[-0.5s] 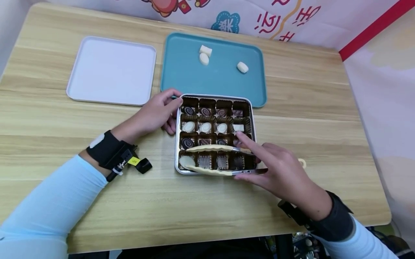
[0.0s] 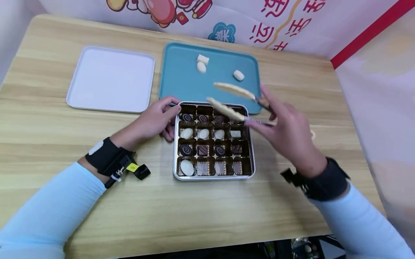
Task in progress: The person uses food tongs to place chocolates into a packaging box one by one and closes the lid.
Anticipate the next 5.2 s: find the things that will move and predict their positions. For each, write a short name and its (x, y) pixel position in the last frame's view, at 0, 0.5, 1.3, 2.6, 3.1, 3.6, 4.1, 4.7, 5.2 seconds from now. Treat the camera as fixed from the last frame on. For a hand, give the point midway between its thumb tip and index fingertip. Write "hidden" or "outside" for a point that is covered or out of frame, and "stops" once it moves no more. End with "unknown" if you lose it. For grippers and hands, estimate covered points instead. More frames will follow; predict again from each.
cream-tipped metal food tongs: (259, 113) (234, 78) (248, 93) (258, 124) (260, 161) (259, 160) (271, 114) (270, 90) (269, 94)
oval white chocolate: (201, 67) (199, 65) (209, 84) (210, 116) (207, 166) stops
right hand: (248, 106) (226, 70) (237, 83) (249, 116) (248, 155) (248, 155) (264, 108) (262, 82) (263, 85)

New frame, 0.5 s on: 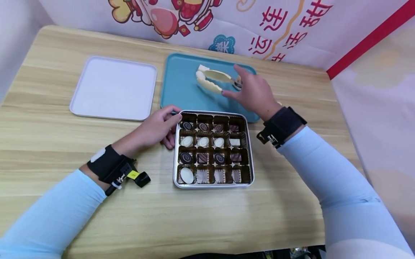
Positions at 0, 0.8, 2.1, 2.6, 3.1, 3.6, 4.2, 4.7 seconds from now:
cream-tipped metal food tongs: (233, 87) (247, 102) (256, 132) (258, 168) (258, 167) (269, 122) (268, 99) (267, 102)
oval white chocolate: (200, 76) (209, 93) (210, 124) (207, 173) stops
right hand: (225, 80) (236, 93) (248, 125) (247, 163) (247, 162) (262, 117) (261, 91) (262, 94)

